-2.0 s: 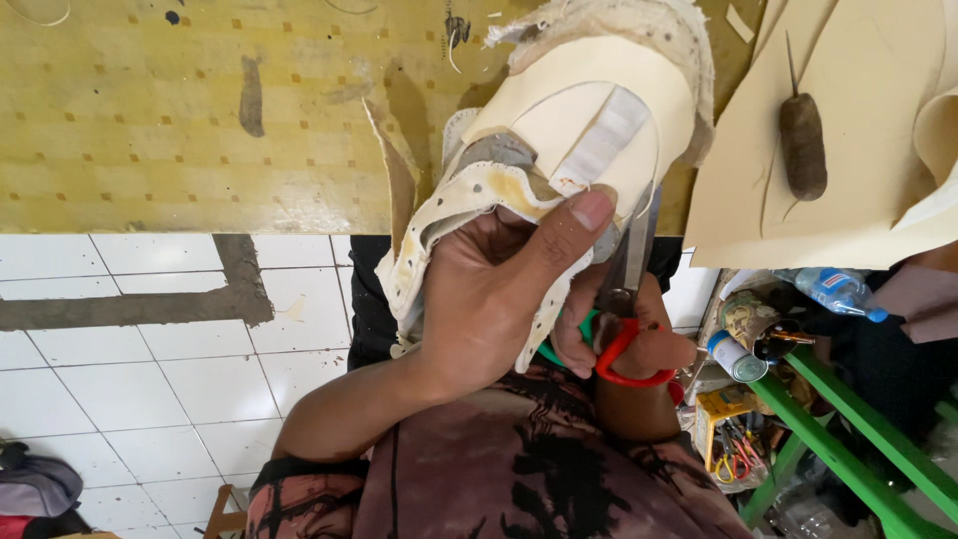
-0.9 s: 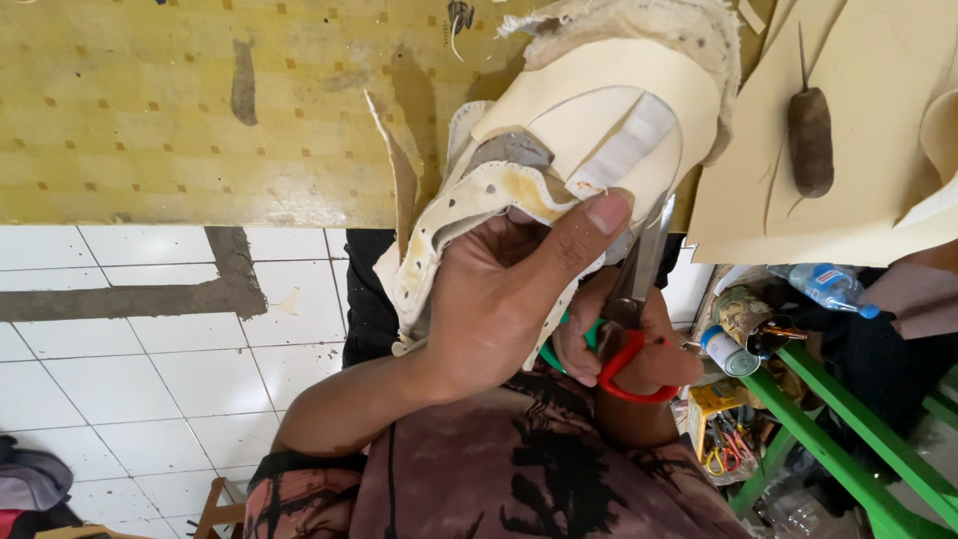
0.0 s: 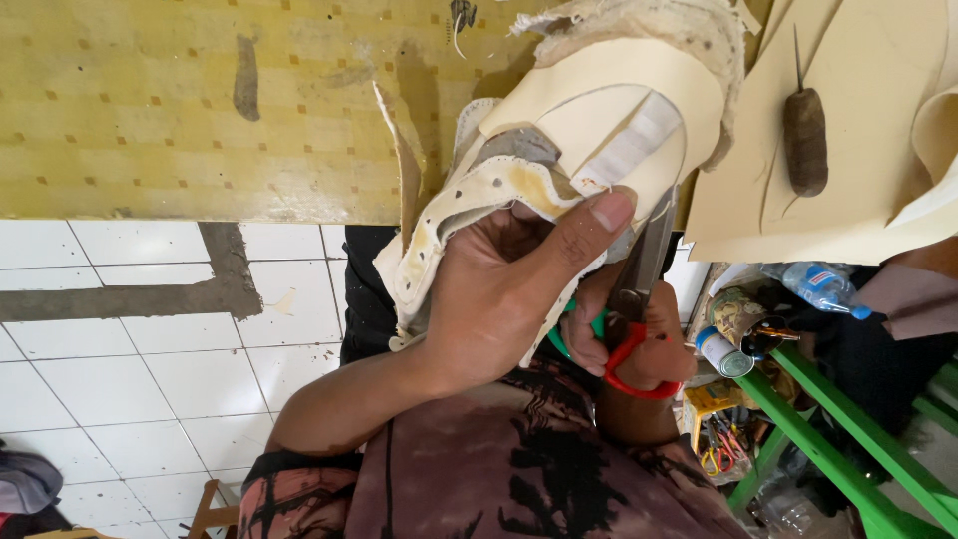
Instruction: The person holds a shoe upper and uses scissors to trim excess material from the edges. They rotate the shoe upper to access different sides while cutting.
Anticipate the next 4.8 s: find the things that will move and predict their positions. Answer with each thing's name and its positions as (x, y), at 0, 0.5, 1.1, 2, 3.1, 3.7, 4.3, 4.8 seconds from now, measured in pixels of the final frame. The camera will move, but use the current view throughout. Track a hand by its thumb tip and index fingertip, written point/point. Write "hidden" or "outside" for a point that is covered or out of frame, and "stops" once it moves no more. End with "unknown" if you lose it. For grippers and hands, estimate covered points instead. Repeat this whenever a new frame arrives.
cream shoe upper: (566, 138) (564, 141) (566, 146) (565, 146) (566, 148) (571, 150) (575, 151) (590, 166)
scissors with red and green handles: (629, 302) (632, 306) (628, 309) (636, 306) (639, 307) (648, 310) (658, 309) (674, 309)
left hand: (624, 218)/(597, 306) (617, 225)/(582, 297) (642, 223)/(586, 336) (645, 219)/(582, 345) (635, 218)/(534, 308) (638, 229)/(526, 303) (645, 228)/(540, 297) (646, 248)/(539, 317)
right hand: (694, 375)/(584, 329) (699, 376)/(587, 353) (695, 381)/(580, 334) (667, 362)/(596, 329) (710, 379)/(594, 345) (720, 387)/(602, 338) (714, 364)/(617, 339) (756, 402)/(630, 340)

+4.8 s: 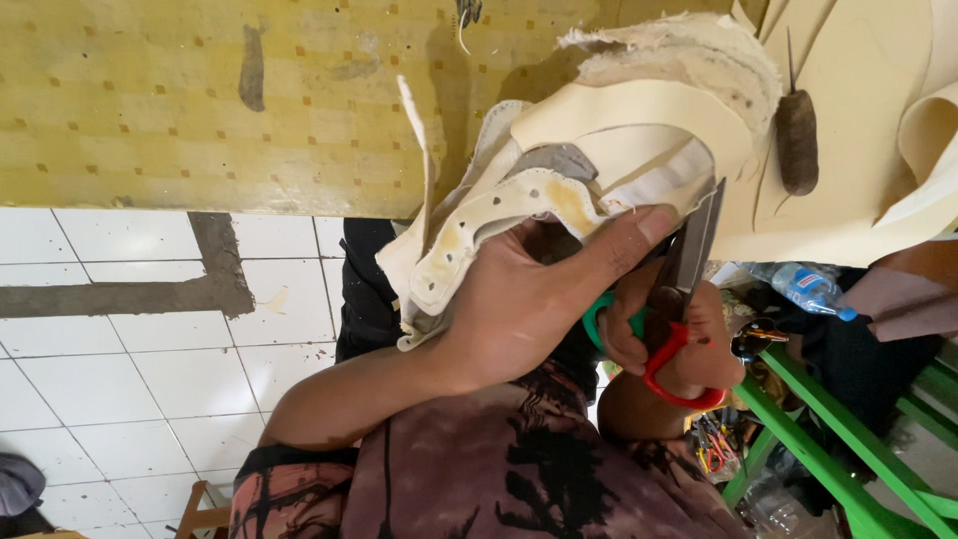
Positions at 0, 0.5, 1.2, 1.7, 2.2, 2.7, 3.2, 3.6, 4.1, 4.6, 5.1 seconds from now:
cream shoe upper: (591, 157) (583, 141) (588, 142) (597, 146) (604, 149) (607, 155) (605, 162) (603, 167) (582, 183) stops
scissors with red and green handles: (669, 302) (650, 304) (650, 296) (663, 298) (674, 298) (685, 303) (690, 309) (694, 313) (666, 325) (672, 319) (686, 329)
left hand: (646, 238)/(540, 307) (651, 212)/(581, 289) (670, 204)/(592, 318) (648, 220)/(542, 296) (672, 216)/(541, 282) (675, 226)/(539, 286) (678, 235)/(563, 302) (655, 266)/(676, 212) (668, 241)/(561, 298) (600, 263)/(669, 222) (537, 257)/(677, 242)
right hand: (749, 392)/(626, 334) (730, 389)/(606, 328) (713, 377)/(610, 333) (731, 382)/(617, 322) (749, 384)/(628, 339) (760, 383)/(639, 321) (777, 392)/(646, 327) (782, 400)/(646, 329) (731, 403)/(620, 343) (651, 344)/(653, 377) (728, 399)/(642, 340)

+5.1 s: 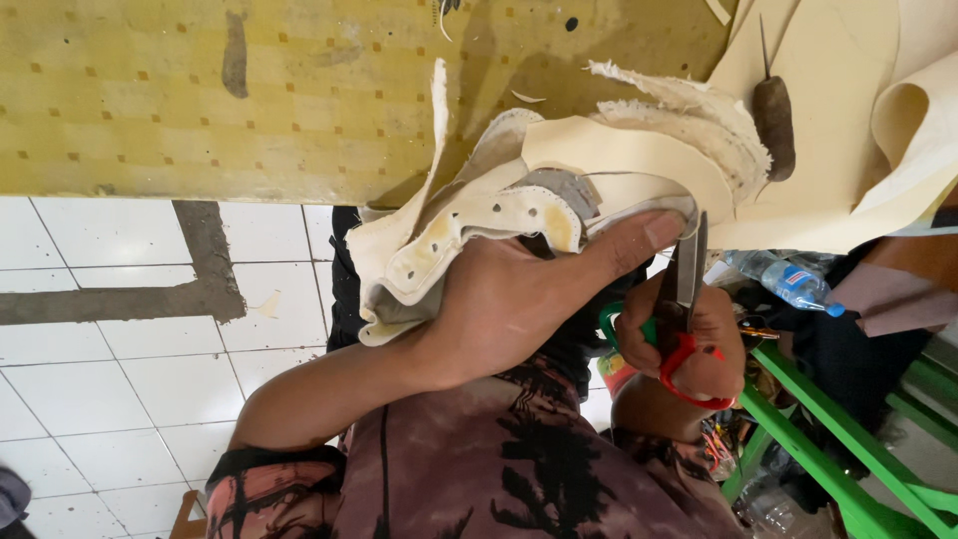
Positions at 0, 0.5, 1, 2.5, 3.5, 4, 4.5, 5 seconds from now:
cream shoe upper: (572, 180) (564, 181) (545, 187) (550, 123) (550, 123) (552, 128) (552, 134) (553, 137)
scissors with red and green handles: (674, 314) (679, 313) (722, 325) (610, 284) (622, 275) (626, 282) (631, 286) (639, 288)
left hand: (527, 247)/(663, 228) (550, 260)/(657, 230) (580, 280)/(650, 238) (627, 162)/(513, 254) (628, 163)/(504, 237) (630, 171)/(503, 249) (633, 177)/(511, 255) (634, 180)/(513, 256)
right hand: (716, 380)/(632, 327) (731, 382)/(637, 328) (791, 408)/(671, 331) (618, 318)/(565, 305) (624, 329)/(575, 307) (645, 343)/(586, 315) (633, 331)/(589, 314) (658, 336)/(595, 316)

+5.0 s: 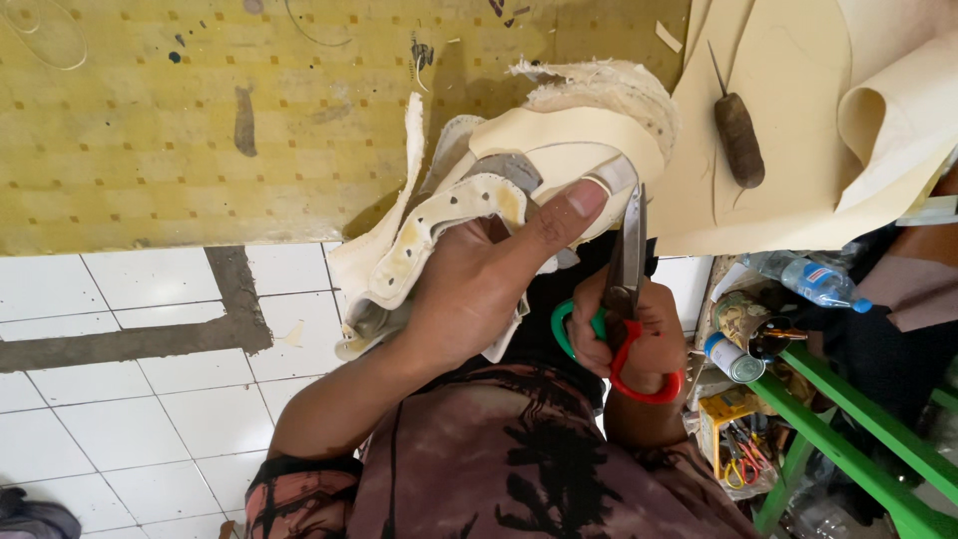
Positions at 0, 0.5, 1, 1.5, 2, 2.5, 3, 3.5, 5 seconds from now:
cream shoe upper: (516, 174) (516, 177) (518, 205) (521, 190) (521, 190) (518, 206) (453, 169) (338, 285) (385, 274)
scissors with red and green handles: (621, 301) (630, 302) (655, 307) (626, 316) (627, 313) (637, 313) (809, 267) hidden outside
left hand: (594, 206)/(490, 281) (593, 211)/(534, 270) (612, 242)/(495, 289) (614, 224)/(523, 280) (614, 225)/(503, 280) (619, 236)/(550, 261) (526, 212)/(546, 204) (439, 414)/(508, 382) (197, 524)/(420, 453)
right hand: (640, 345)/(584, 330) (666, 359)/(598, 339) (710, 367)/(624, 343) (624, 366)/(594, 356) (623, 360)/(587, 343) (664, 380)/(620, 363) (642, 287)/(734, 247) unknown

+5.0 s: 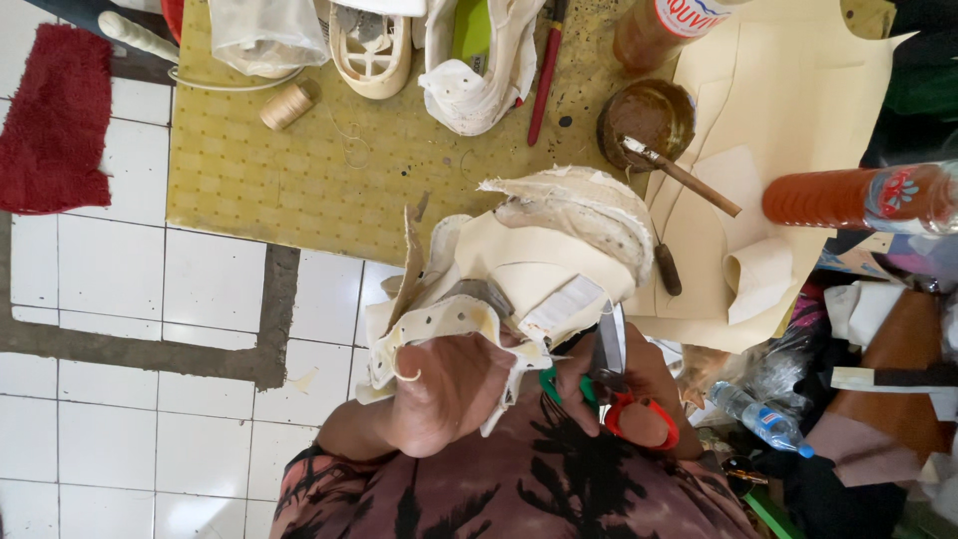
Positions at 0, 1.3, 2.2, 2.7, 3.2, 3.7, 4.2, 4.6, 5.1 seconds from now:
cream shoe upper: (509, 277) (522, 291) (513, 309) (506, 313) (492, 312) (503, 313) (501, 321) (498, 317) (492, 322)
scissors with red and green handles: (609, 382) (627, 402) (633, 418) (636, 432) (639, 441) (629, 437) (632, 444) (635, 445) (643, 446)
left hand: (395, 371)/(505, 355) (409, 410)/(484, 363) (417, 449)/(508, 354) (434, 486)/(499, 381) (417, 435)/(435, 416) (451, 411)/(472, 392) (432, 455)/(466, 400) (471, 401)/(487, 392) (404, 455)/(455, 418)
right hand: (618, 408)/(560, 400) (632, 446)/(615, 442) (674, 488)/(601, 454) (669, 496)/(598, 456) (697, 507)/(602, 460) (690, 518)/(597, 475) (680, 510)/(588, 466) (678, 524)/(595, 466) (657, 521)/(601, 446)

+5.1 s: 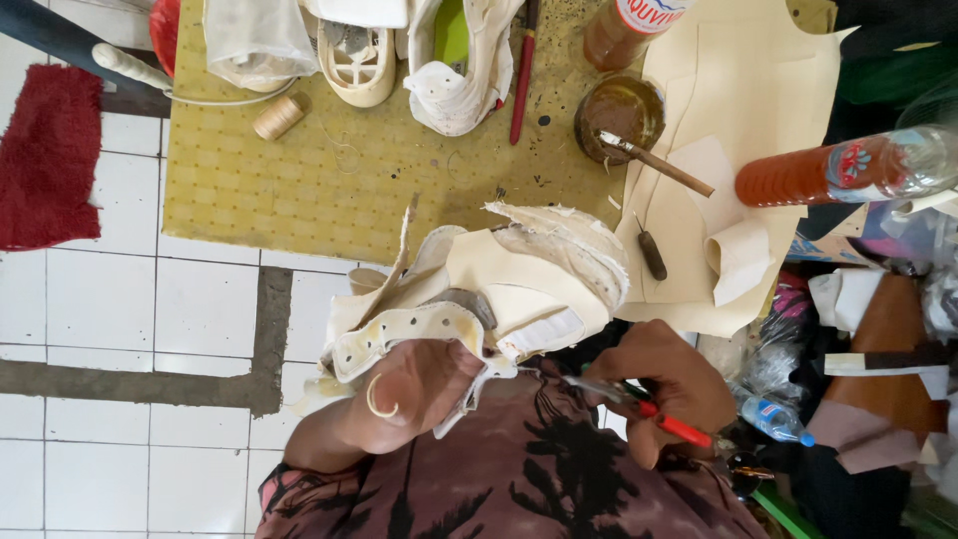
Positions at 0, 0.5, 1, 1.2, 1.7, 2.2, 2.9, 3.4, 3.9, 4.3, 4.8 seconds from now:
cream shoe upper: (482, 296) (487, 277) (469, 243) (478, 246) (476, 250) (462, 255) (429, 255) (425, 257) (425, 245) (453, 231) (458, 245)
scissors with red and green handles: (632, 400) (701, 188) (600, 246) (644, 225) (627, 225) (625, 238) (615, 297) (621, 300) (609, 277) (540, 333) (555, 344)
left hand: (402, 423)/(451, 394) (451, 345)/(499, 351) (455, 293)/(487, 291) (451, 291)/(494, 299) (451, 296)/(492, 288) (503, 307)/(464, 358) (487, 288)/(478, 255) (506, 296)/(501, 246) (486, 281)/(489, 277) (487, 286)/(509, 343) (503, 301)/(521, 277)
right hand: (648, 461)/(593, 410) (626, 193)/(658, 184) (519, 279)/(579, 223) (564, 268)/(605, 215) (547, 269)/(601, 213) (541, 293)/(600, 222) (538, 281)/(590, 283) (527, 262)/(597, 266) (554, 306)/(576, 272) (572, 365)/(529, 384) (587, 386)/(524, 377)

